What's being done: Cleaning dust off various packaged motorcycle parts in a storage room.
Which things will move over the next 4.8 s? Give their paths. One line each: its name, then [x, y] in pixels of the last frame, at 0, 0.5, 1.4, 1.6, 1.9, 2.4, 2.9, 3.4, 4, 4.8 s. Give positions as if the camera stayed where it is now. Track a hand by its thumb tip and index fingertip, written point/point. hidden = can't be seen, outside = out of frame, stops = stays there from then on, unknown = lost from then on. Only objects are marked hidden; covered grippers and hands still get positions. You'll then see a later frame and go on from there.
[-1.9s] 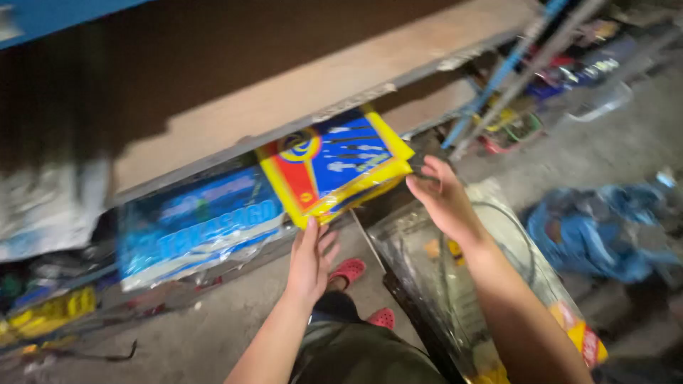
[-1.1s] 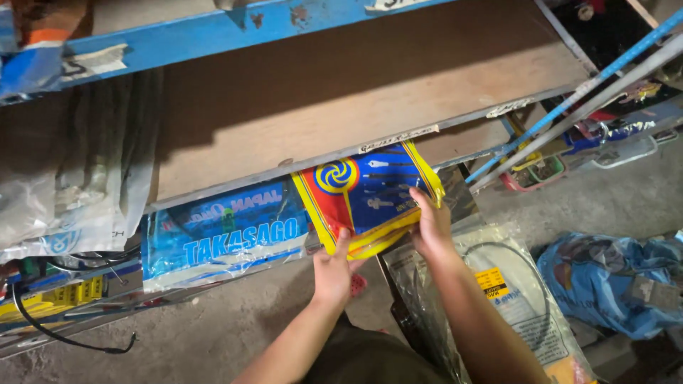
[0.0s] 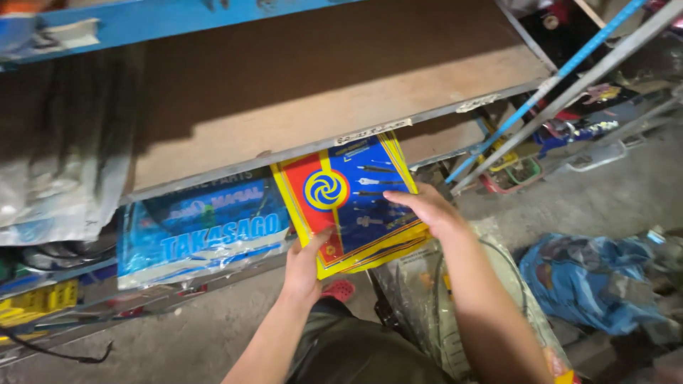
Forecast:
stack of yellow Mishiba parts packets: [350, 201] [355, 220] [496, 332] [484, 345] [491, 340] [487, 348] [527, 370] [515, 361] [477, 336] [469, 327]
dark blue-grey cleaning cloth: hidden hidden outside outside outside outside outside [512, 367] [456, 318] [472, 250]
left hand: [325, 234]/[326, 229] [331, 264]/[331, 257] [434, 327]/[441, 314] [437, 331]/[432, 330] [446, 336]/[432, 315] [462, 316]/[454, 290] [519, 364]/[514, 319] [502, 380]/[516, 346] [449, 289]/[451, 280] [434, 291]/[445, 287]
right hand: [391, 198]/[385, 190] [404, 235]/[395, 231] outside outside outside outside outside [517, 383]/[533, 365] [433, 329]/[456, 310] [457, 258]/[464, 248]

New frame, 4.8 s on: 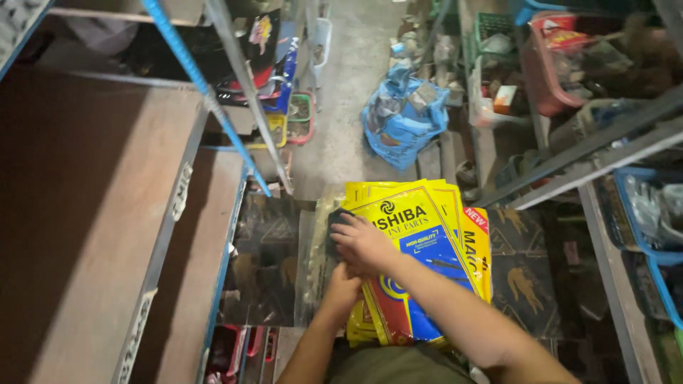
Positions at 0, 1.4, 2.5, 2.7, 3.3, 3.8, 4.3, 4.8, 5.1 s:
stack of yellow Mishiba parts packets: [406, 261] [416, 268] [405, 255] [404, 250] [422, 252] [429, 257] [425, 258] [418, 259] [411, 258]
dark blue-grey cleaning cloth: [340, 229] [377, 201] [386, 277] [437, 261] [434, 192] [356, 232] [428, 186] [402, 283] [440, 295]
left hand: [364, 278]/[364, 261] [361, 249]/[356, 245] [358, 250]/[368, 250] [373, 258]/[355, 232] [399, 271]/[374, 247] [401, 275]/[363, 252] [396, 273]/[381, 254] [384, 268]/[378, 254] [387, 282]/[373, 257]
right hand: [341, 250]/[335, 237] [374, 211]/[370, 193] [390, 309]/[386, 280] [432, 284]/[436, 259] [428, 211]/[431, 189] [364, 258]/[349, 246] [418, 193]/[421, 176] [400, 312]/[393, 287] [433, 325]/[434, 298]

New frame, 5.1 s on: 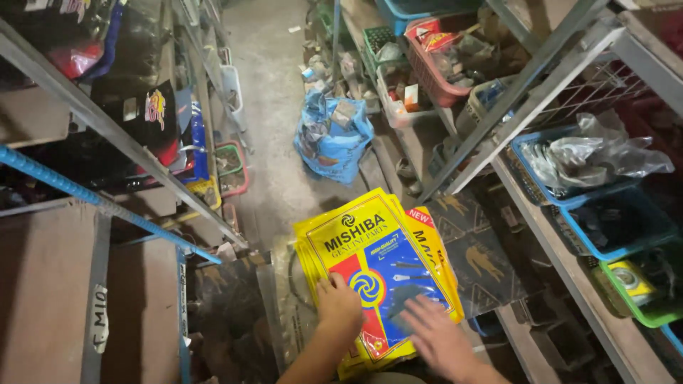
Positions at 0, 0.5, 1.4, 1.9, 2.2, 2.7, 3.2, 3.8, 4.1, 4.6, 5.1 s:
stack of yellow Mishiba parts packets: [374, 277] [372, 273] [382, 277] [387, 270] [383, 274] [367, 278] [367, 286] [388, 286] [394, 293] [379, 282] [377, 284]
dark blue-grey cleaning cloth: [409, 306] [382, 221] [321, 227] [375, 313] [397, 292] [429, 277] [337, 226] [377, 348] [341, 284] [378, 212] [434, 309]
left hand: [358, 310]/[338, 290] [357, 312]/[337, 279] [399, 342]/[374, 320] [360, 300]/[346, 281] [367, 307]/[349, 273] [366, 312]/[344, 276] [359, 323]/[319, 288] [357, 339]/[336, 321] [380, 333]/[348, 315] [369, 338]/[349, 306] [373, 339]/[338, 282]
right hand: [411, 340]/[403, 312] [376, 242]/[379, 216] [322, 246]/[313, 229] [382, 352]/[367, 342] [405, 321]/[397, 309] [417, 301]/[424, 276] [337, 249]/[327, 229] [402, 383]/[382, 382] [360, 306]/[340, 302] [369, 223]/[372, 204] [424, 340]/[430, 313]

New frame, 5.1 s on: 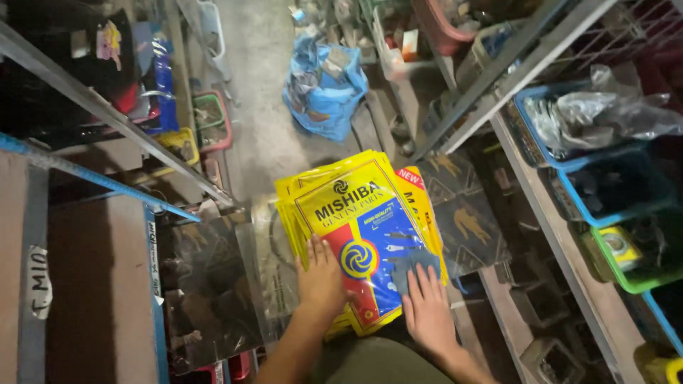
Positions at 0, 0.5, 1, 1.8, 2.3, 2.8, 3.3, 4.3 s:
stack of yellow Mishiba parts packets: [361, 243] [356, 243] [360, 244] [365, 240] [350, 252] [347, 251] [355, 242] [363, 241]
dark blue-grey cleaning cloth: [415, 270] [377, 197] [286, 232] [351, 185] [350, 297] [319, 257] [343, 186] [353, 179]
left hand: [353, 296]/[321, 241] [347, 297]/[318, 240] [333, 310]/[285, 267] [352, 295]/[305, 256] [324, 275]/[313, 243] [308, 259]/[297, 238] [321, 264]/[315, 237] [324, 257]/[319, 234]
right hand: [403, 298]/[411, 273] [371, 222]/[373, 198] [297, 256]/[284, 246] [352, 209]/[347, 184] [347, 320]/[340, 302] [313, 264]/[306, 243] [334, 186]/[329, 168] [345, 185]/[348, 162]

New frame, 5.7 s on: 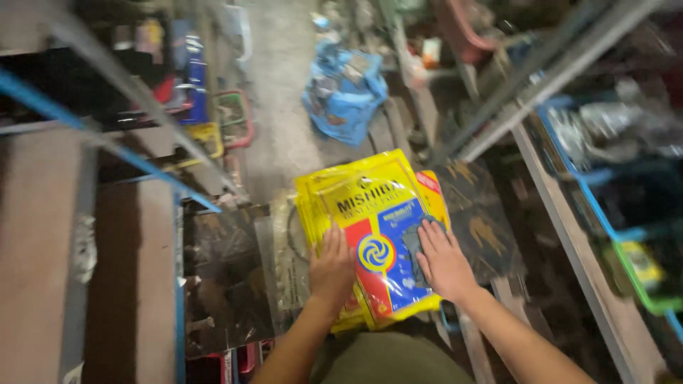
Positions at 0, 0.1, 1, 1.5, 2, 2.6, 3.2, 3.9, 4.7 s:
stack of yellow Mishiba parts packets: [374, 240] [377, 243] [386, 244] [389, 242] [383, 245] [373, 248] [376, 254] [382, 261] [378, 249]
dark blue-grey cleaning cloth: [422, 247] [408, 213] [339, 199] [408, 191] [378, 286] [428, 257] [343, 274] [354, 226] [387, 270]
left hand: [354, 252]/[341, 231] [353, 252]/[340, 232] [383, 290]/[357, 273] [372, 275]/[361, 270] [360, 273]/[353, 240] [357, 272]/[348, 245] [395, 332]/[367, 309] [397, 314]/[374, 302] [367, 279]/[359, 279]
right hand: [418, 257]/[422, 229] [402, 229]/[403, 202] [336, 208]/[328, 188] [404, 202]/[411, 179] [368, 315]/[365, 283] [422, 271]/[429, 244] [360, 299]/[334, 283] [354, 251]/[346, 223] [378, 297]/[378, 267]

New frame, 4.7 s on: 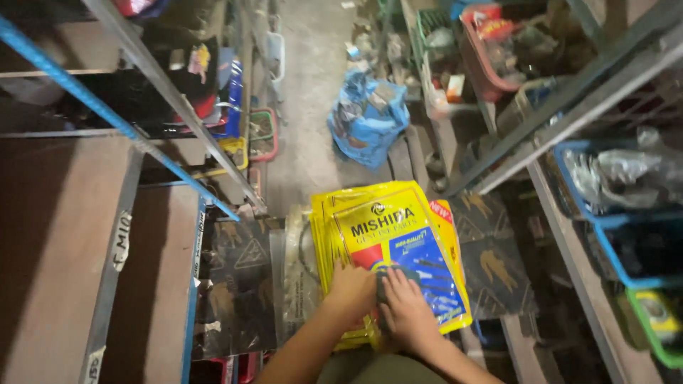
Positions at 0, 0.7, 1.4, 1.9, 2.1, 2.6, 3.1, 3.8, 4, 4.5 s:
stack of yellow Mishiba parts packets: [388, 261] [386, 261] [389, 257] [397, 258] [392, 261] [383, 252] [375, 254] [379, 263] [384, 268] [381, 269]
dark blue-grey cleaning cloth: [395, 283] [415, 226] [341, 233] [413, 200] [405, 224] [396, 305] [432, 271] [341, 245] [344, 230] [385, 209]
left hand: [375, 289]/[367, 289] [382, 300]/[361, 280] [383, 306]/[361, 276] [374, 287]/[364, 283] [369, 281]/[365, 283] [372, 277]/[367, 278] [373, 292]/[365, 273] [363, 298]/[349, 286] [373, 314]/[351, 283] [371, 304]/[350, 276]
right hand: [383, 308]/[386, 279] [403, 238]/[409, 214] [337, 255]/[328, 232] [402, 208]/[411, 187] [387, 236]/[395, 216] [386, 327]/[390, 295] [420, 281]/[433, 258] [344, 267]/[331, 247] [346, 250]/[333, 230] [379, 223]/[381, 197]

